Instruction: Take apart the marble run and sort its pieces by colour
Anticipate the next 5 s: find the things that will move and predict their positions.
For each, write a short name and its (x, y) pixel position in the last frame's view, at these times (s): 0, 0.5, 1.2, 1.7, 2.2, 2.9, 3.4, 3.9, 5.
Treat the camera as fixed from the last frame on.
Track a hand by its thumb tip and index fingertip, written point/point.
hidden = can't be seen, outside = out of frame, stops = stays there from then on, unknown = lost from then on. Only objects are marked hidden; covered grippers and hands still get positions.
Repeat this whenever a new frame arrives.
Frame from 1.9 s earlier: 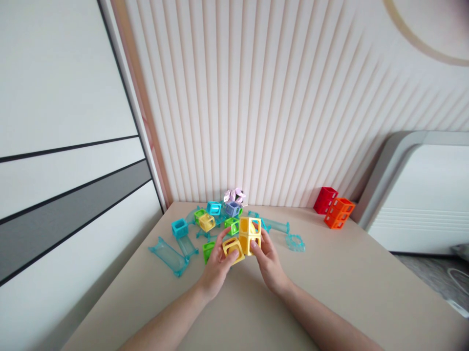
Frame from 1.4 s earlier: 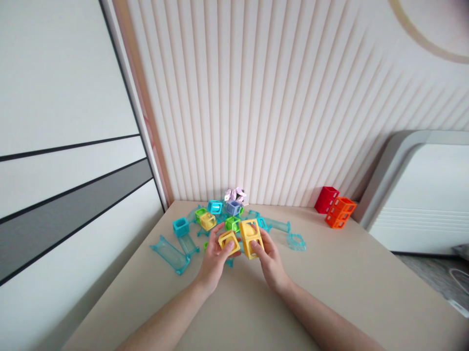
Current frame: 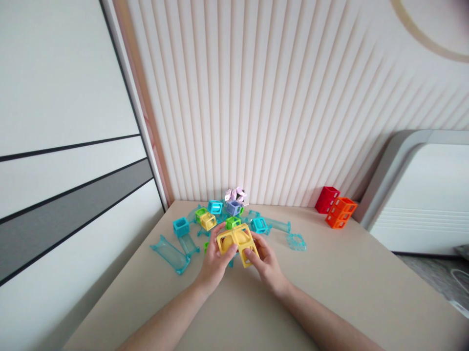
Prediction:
left hand: (235, 243)/(224, 223) (232, 239)/(228, 231) (229, 237)/(226, 232) (231, 238)/(227, 232) (228, 237)/(223, 224) (200, 229)/(208, 217) (207, 226)/(208, 224) (205, 219)/(206, 221) (204, 215)/(205, 218)

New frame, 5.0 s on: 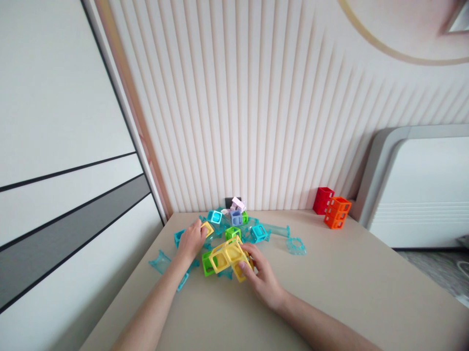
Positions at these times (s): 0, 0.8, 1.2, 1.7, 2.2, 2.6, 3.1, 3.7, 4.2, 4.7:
yellow cube block assembly: (237, 257) (237, 258) (236, 257) (236, 257) (237, 257) (237, 256) (238, 255) (246, 246) (251, 234) (249, 241)
yellow cube block: (219, 258) (219, 259) (218, 259) (218, 259) (219, 258) (220, 257) (220, 257) (230, 242) hidden hidden
yellow cube block: (207, 230) (208, 234) (209, 235) (206, 233) (205, 230) (203, 229) (202, 226) (200, 223) (228, 242) (237, 248)
green cube block: hidden hidden hidden hidden (201, 234) (197, 235) (189, 237) stops
right hand: (241, 262)/(237, 249) (241, 262)/(237, 249) (241, 262)/(237, 249) (240, 262)/(235, 249) (241, 259)/(236, 248) (242, 257)/(237, 247) (242, 257)/(237, 248) (252, 246)/(246, 236) (260, 236)/(257, 231) (256, 244)/(253, 232)

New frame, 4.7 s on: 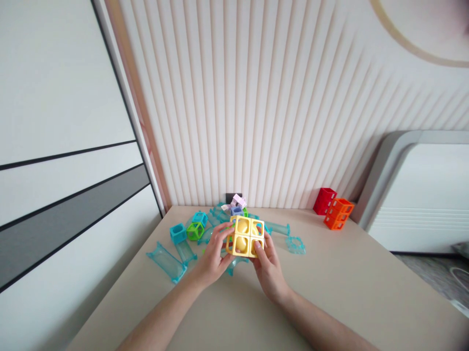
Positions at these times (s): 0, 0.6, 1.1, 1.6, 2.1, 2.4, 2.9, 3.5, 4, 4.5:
yellow cube block assembly: (251, 238) (249, 234) (238, 238) (237, 238) (235, 241) (233, 242) (236, 249) (238, 252) (233, 237) (252, 229)
left hand: (234, 250)/(234, 230) (235, 247)/(232, 224) (238, 252)/(224, 222) (237, 253)/(224, 223) (229, 245)/(219, 225) (235, 250)/(219, 220) (240, 264)/(228, 239) (240, 265)/(227, 242) (232, 245)/(221, 224) (233, 253)/(227, 227)
right hand: (258, 241)/(255, 228) (258, 243)/(260, 225) (252, 254)/(250, 227) (251, 256)/(249, 228) (250, 260)/(260, 230) (248, 263)/(256, 232) (247, 265)/(245, 239) (248, 265)/(246, 239) (238, 264)/(252, 233) (246, 245)/(264, 219)

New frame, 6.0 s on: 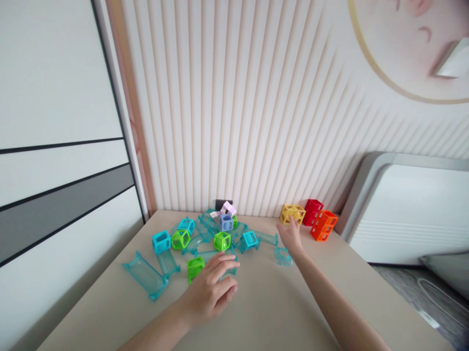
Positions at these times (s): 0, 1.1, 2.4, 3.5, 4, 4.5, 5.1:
teal cube block: (250, 240) (252, 245) (262, 245) (253, 267) (260, 253) (260, 254) (253, 281)
left hand: (232, 286)/(236, 290) (236, 298)/(239, 299) (236, 297)/(237, 300) (233, 286)/(247, 269) (235, 294)/(247, 270) (237, 292)/(245, 267) (227, 279)/(238, 270)
right hand: (279, 224)/(287, 214) (253, 253)/(247, 241) (267, 246)/(265, 239) (261, 261)/(250, 257) (268, 252)/(259, 242) (267, 255)/(260, 242) (260, 277)/(248, 263)

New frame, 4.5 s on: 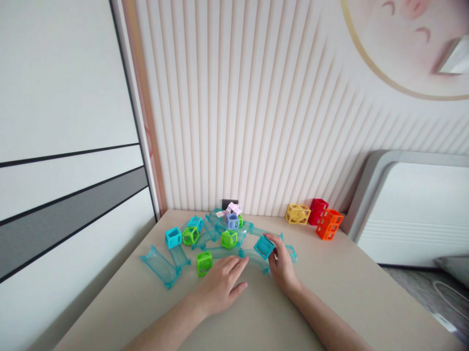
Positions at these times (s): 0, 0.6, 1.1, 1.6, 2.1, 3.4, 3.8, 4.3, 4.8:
teal cube block: (265, 248) (258, 270) (255, 275) (253, 276) (254, 277) (254, 277) (255, 278) (259, 271) (261, 261)
teal cube block: (174, 238) (174, 238) (174, 239) (174, 238) (173, 236) (180, 240) (177, 243) (175, 238) (213, 243)
left hand: (244, 284)/(251, 260) (234, 270)/(244, 262) (173, 240)/(176, 228) (173, 244)/(176, 240) (173, 242)/(173, 240) (181, 241)/(180, 242) (178, 242)/(182, 234) (177, 239)/(174, 240) (216, 248)/(213, 241)
right hand: (272, 250)/(265, 238) (265, 270)/(253, 257) (262, 275)/(247, 259) (264, 280)/(245, 262) (263, 280)/(245, 263) (260, 280)/(244, 265) (259, 279)/(244, 265) (262, 276)/(255, 265) (259, 267)/(261, 259)

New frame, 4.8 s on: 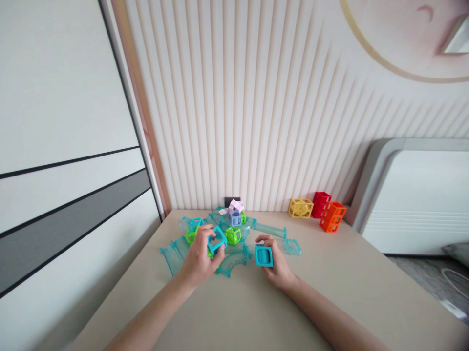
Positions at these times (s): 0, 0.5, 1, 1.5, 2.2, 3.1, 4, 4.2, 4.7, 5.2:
teal cube block: (264, 255) (261, 251) (258, 249) (251, 251) (259, 243) (250, 250) (250, 252) (251, 256) (258, 258) (250, 267)
teal cube block: (215, 240) (244, 277) (242, 264) (241, 266) (241, 261) (239, 259) (239, 259) (239, 261) (243, 260) hidden
left hand: (219, 244)/(215, 238) (254, 288)/(248, 264) (245, 268)/(243, 248) (246, 266)/(241, 247) (244, 264)/(243, 247) (243, 263)/(241, 247) (244, 267)/(239, 251) (242, 271)/(238, 251) (245, 275)/(244, 249) (198, 229)/(195, 223)
right hand: (262, 261)/(264, 253) (257, 250)/(261, 246) (255, 254)/(256, 244) (252, 263)/(248, 247) (258, 251)/(258, 242) (253, 264)/(253, 241) (254, 266)/(258, 232) (254, 274)/(253, 238) (257, 272)/(251, 266) (253, 283)/(248, 257)

